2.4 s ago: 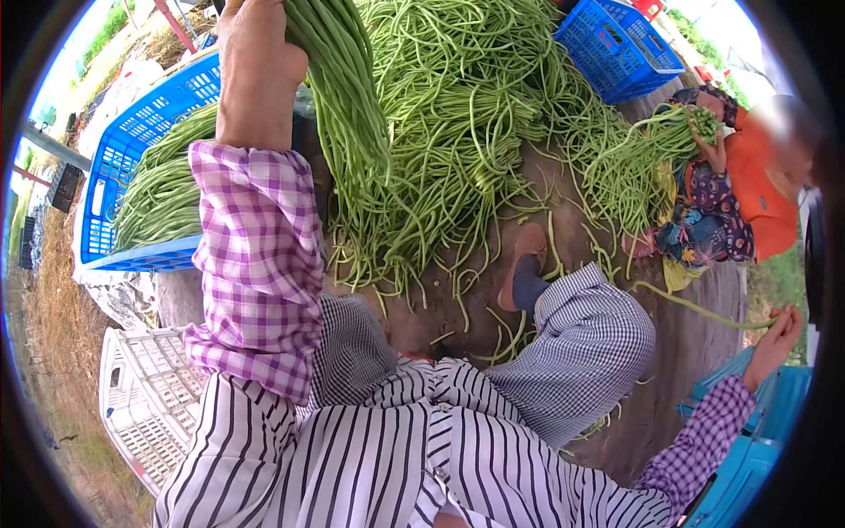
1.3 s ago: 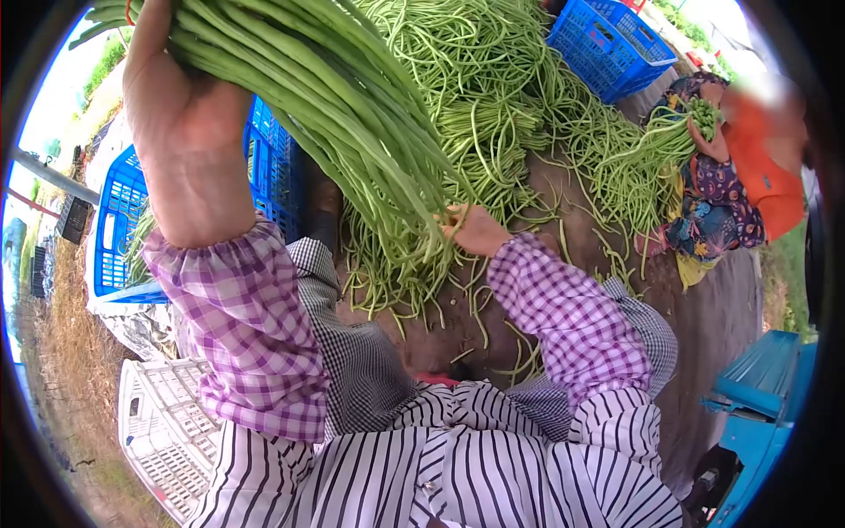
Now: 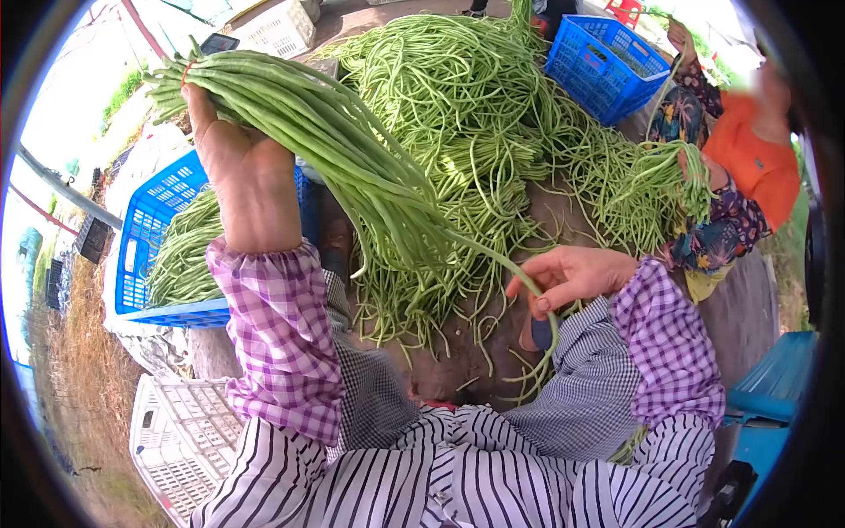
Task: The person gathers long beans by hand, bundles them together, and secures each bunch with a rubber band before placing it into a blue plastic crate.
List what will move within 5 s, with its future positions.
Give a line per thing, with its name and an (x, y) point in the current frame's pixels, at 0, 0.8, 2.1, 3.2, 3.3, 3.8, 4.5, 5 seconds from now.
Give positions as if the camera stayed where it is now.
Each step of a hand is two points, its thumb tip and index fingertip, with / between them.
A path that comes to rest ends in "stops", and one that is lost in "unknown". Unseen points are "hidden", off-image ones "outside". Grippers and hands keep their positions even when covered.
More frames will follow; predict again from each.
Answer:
banded bundle of long beans: (330, 132) (364, 112) (413, 123) (472, 192) (467, 203) (464, 210) (381, 171) (380, 167)
single long bean: (495, 257) (561, 202) (580, 162) (499, 191) (498, 187) (559, 264) (595, 261) (714, 331)
left hand: (186, 86)/(222, 62) (237, 34)/(267, 15) (383, 91)/(371, 42) (487, 174)/(466, 123) (481, 166)/(462, 115) (501, 166)/(517, 118) (321, 88)/(357, 81) (325, 69)/(357, 77)
right hand: (536, 304)/(515, 294) (579, 213)/(571, 208) (618, 165)/(608, 156) (492, 195)/(511, 179) (493, 199)/(511, 185) (520, 175)/(528, 191) (637, 185)/(626, 191) unknown

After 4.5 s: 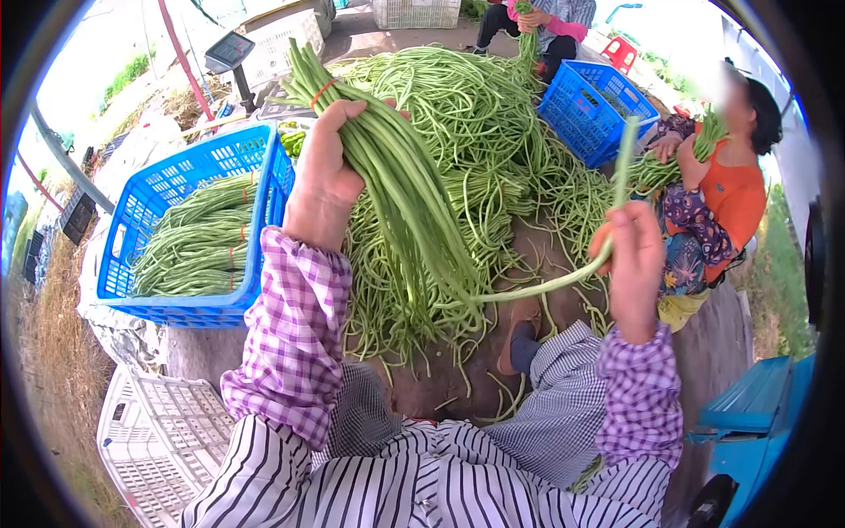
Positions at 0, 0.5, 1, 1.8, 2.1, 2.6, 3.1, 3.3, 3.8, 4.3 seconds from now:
banded bundle of long beans: (403, 185) (398, 186) (394, 187) (510, 219) (486, 214) (259, 184) (81, 149) (144, 180) (184, 218) (192, 219)
single long bean: (581, 275) (687, 349) (705, 418) hidden hidden hidden hidden hidden hidden hidden
left hand: (359, 102)/(387, 102) (362, 86)/(387, 99) (359, 78)/(378, 82) (506, 110)/(514, 105) (478, 116)/(492, 106) (316, 91)/(323, 86) (77, 82)/(66, 83) (178, 168)/(164, 149) (235, 229)/(226, 204) (245, 227)/(245, 202)

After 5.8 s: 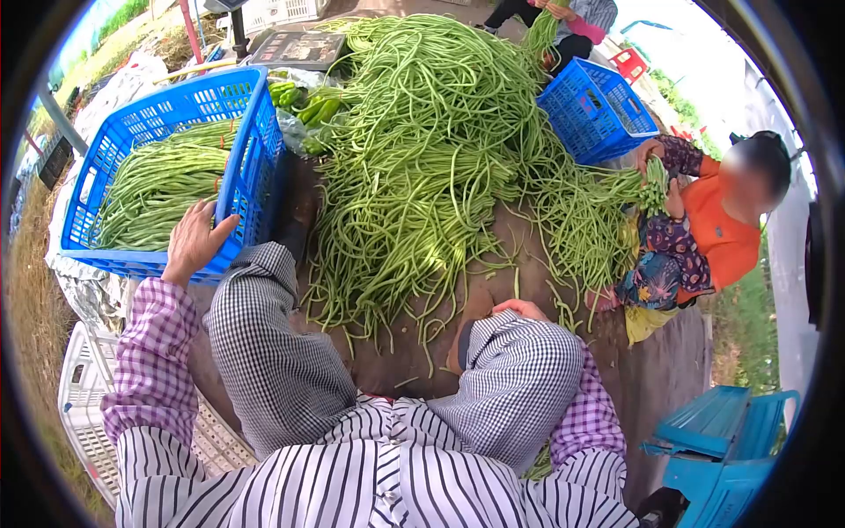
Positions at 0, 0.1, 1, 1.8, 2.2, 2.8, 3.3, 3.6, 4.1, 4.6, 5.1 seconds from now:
banded bundle of long beans: hidden hidden hidden hidden (437, 215) (434, 231) (433, 243) (428, 244) (433, 246) (430, 225) (426, 240)
banded bundle of long beans: hidden hidden hidden hidden (442, 205) (435, 220) (442, 229) (439, 233) (452, 238) (447, 214) (448, 227)
left hand: (234, 218)/(215, 205) (234, 218)/(214, 205) (234, 221)/(216, 211) (219, 206)/(212, 203) (221, 207)/(210, 210) (225, 207)/(216, 210) (225, 205)/(212, 205) (225, 206)/(213, 207) (417, 275)/(457, 211) (452, 263)/(480, 231) (449, 290)/(484, 260)
right hand: (505, 309)/(490, 311) (506, 307)/(491, 310) (515, 305)/(499, 312) (532, 222)/(533, 221) (482, 206)/(476, 198) (489, 230)/(494, 209) (487, 238)/(501, 224) (475, 253)/(499, 247) (471, 237)/(478, 242) (467, 172)/(462, 191) (495, 175)/(486, 182)

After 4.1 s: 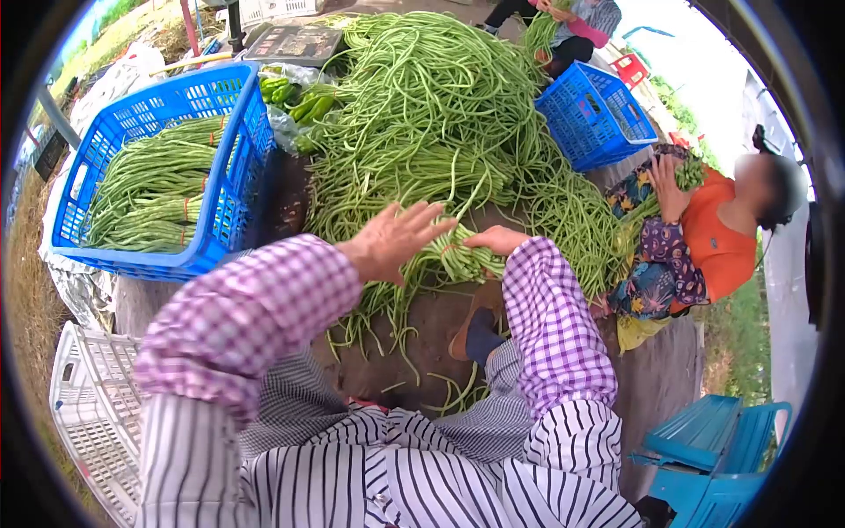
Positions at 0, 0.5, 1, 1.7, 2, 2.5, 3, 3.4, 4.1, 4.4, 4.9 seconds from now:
banded bundle of long beans: (422, 251) (420, 230) (414, 246) (394, 242) (318, 219) (254, 175) (330, 172) (429, 170) (386, 195) (390, 207) (400, 210)
banded bundle of long beans: (442, 244) (439, 217) (439, 231) (463, 244) (493, 197) (563, 215) (289, 211) stops
left hand: (404, 282)/(448, 218) (441, 269)/(471, 238) (437, 298)/(474, 269) (447, 211)/(447, 158) (342, 165)/(333, 149) (259, 93)/(249, 88) (329, 72)/(345, 73) (398, 88)/(426, 90) (400, 160)/(413, 129) (416, 174)/(424, 133) (409, 154)/(423, 142)
right hand: (462, 244)/(470, 248) (460, 175)/(454, 195) (489, 180)/(479, 187) (449, 210)/(449, 137) (594, 143)/(577, 129) (569, 153)/(583, 136) (435, 199)/(457, 143) (414, 212)/(410, 165) (437, 190)/(441, 181) (430, 174)/(429, 168) (431, 172)/(437, 175)

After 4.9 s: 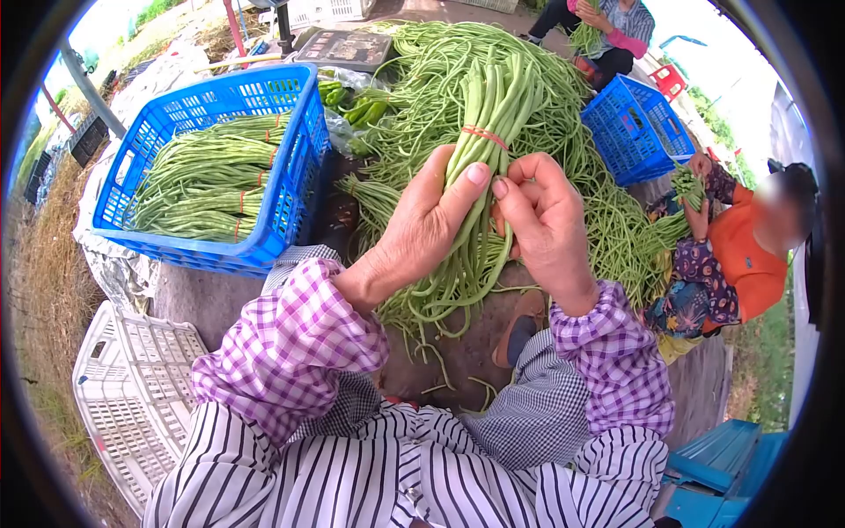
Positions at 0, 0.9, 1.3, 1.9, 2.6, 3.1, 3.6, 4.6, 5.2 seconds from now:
banded bundle of long beans: (469, 218) (452, 215) (448, 222) (425, 166) (471, 195) (499, 214) (480, 211) (491, 224) (464, 223)
pair of long beans: (508, 238) (510, 214) (499, 265) (655, 307) hidden hidden hidden hidden hidden
single long bean: hidden hidden hidden hidden hidden hidden (525, 248) (515, 250) (498, 268)
left hand: (481, 166)/(489, 155) (464, 154)/(469, 139) (451, 145)/(457, 145) (389, 88)/(422, 101) (446, 113)/(488, 131) (518, 160)/(511, 140) (519, 157)/(520, 134) (521, 160)/(529, 147) (461, 123)/(466, 136)
right hand: (499, 184)/(503, 187) (467, 204)/(478, 198) (477, 201)/(483, 199) (737, 305)/(732, 295) (624, 351)/(633, 331) (501, 233)/(535, 195) (537, 211)/(528, 200) (527, 204)/(528, 202) (496, 237)/(509, 238)

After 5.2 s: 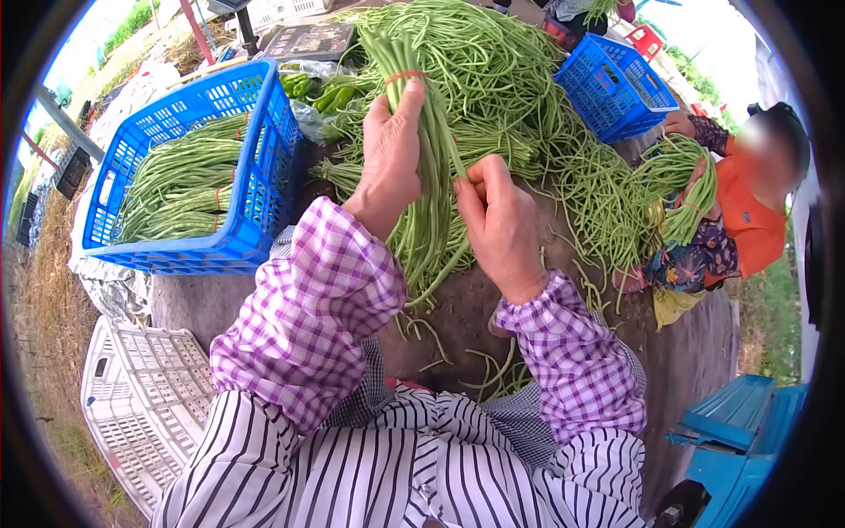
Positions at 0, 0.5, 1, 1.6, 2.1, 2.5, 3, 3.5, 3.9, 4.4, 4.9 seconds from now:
banded bundle of long beans: (429, 178) (408, 144) (433, 170) (480, 203) (544, 199) (523, 196) (516, 192) (490, 172) (445, 159) (79, 81) (186, 141)
single long bean: (469, 218) (680, 274) hidden hidden hidden hidden hidden hidden hidden hidden hidden
left hand: (410, 78)/(420, 93) (388, 61)/(398, 65) (448, 98)/(441, 88) (498, 125)/(480, 121) (540, 208)/(540, 200) (529, 201)/(526, 203) (513, 201)/(508, 193) (528, 216)/(517, 158) (496, 179)/(493, 124) unknown
right hand: (462, 186)/(476, 186) (731, 269)/(728, 266) (647, 311)/(653, 295) (493, 190)/(485, 169) (600, 148)/(562, 123) (573, 152)/(576, 126) (572, 152)/(572, 125) (518, 147)/(527, 104) (557, 220)/(565, 149) (583, 273)/(578, 270) (545, 248)/(544, 247)

